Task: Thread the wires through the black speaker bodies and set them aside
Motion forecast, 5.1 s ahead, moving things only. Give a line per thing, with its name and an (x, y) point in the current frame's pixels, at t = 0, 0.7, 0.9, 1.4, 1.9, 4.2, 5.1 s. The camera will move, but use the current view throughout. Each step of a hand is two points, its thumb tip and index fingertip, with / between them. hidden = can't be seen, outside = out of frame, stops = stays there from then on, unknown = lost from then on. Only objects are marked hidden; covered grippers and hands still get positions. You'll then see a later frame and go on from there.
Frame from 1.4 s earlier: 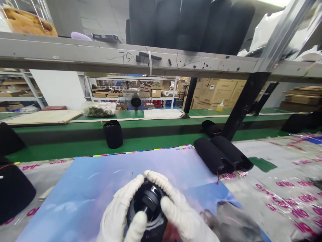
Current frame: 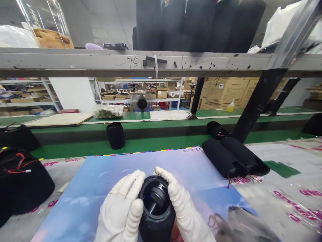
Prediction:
black speaker body with wires: (156, 210) (155, 208) (151, 188) (157, 192) (159, 187) (156, 191) (151, 206)
left hand: (138, 200)/(140, 175) (124, 201)/(113, 173) (141, 202)/(114, 172) (145, 216)/(125, 199) (155, 211)/(151, 206) (146, 209)/(129, 181) (158, 183)/(160, 165)
right hand: (169, 185)/(159, 171) (175, 207)/(177, 170) (172, 213)/(179, 167) (178, 205)/(182, 174) (167, 208)/(162, 195) (167, 166)/(158, 159) (170, 221)/(167, 209)

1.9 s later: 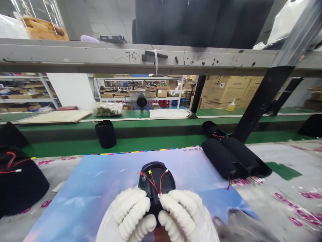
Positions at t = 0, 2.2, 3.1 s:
black speaker body with wires: (156, 188) (154, 192) (147, 209)
left hand: (151, 215)/(148, 209) (142, 212)/(125, 182) (155, 185)/(159, 165)
right hand: (165, 211)/(160, 197) (166, 166)/(157, 159) (167, 226)/(165, 214)

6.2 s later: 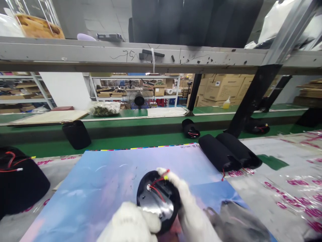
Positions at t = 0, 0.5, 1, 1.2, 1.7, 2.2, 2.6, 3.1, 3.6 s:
black speaker body with wires: (157, 200) (156, 199) (157, 190) (156, 191) (155, 193) (156, 189) (157, 194) (156, 198) hidden
right hand: (170, 189)/(159, 173) (192, 197)/(185, 183) (168, 211)/(170, 204) (167, 213)/(169, 206) (161, 214)/(160, 213) (159, 213)/(157, 210) (163, 213)/(159, 213) (171, 221)/(177, 181) unknown

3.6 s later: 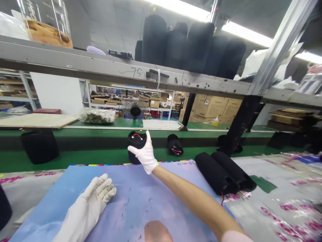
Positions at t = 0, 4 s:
black speaker body with wires: (214, 173) (154, 240)
left hand: (100, 181)/(106, 177) (126, 225)/(137, 204)

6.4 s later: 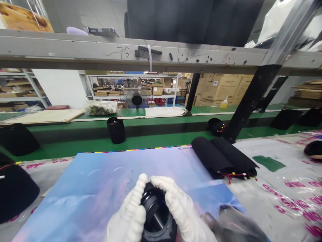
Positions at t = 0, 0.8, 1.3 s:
left hand: (136, 199)/(140, 176) (148, 203)/(150, 177) unknown
right hand: (167, 196)/(153, 181) (179, 179)/(163, 168) unknown

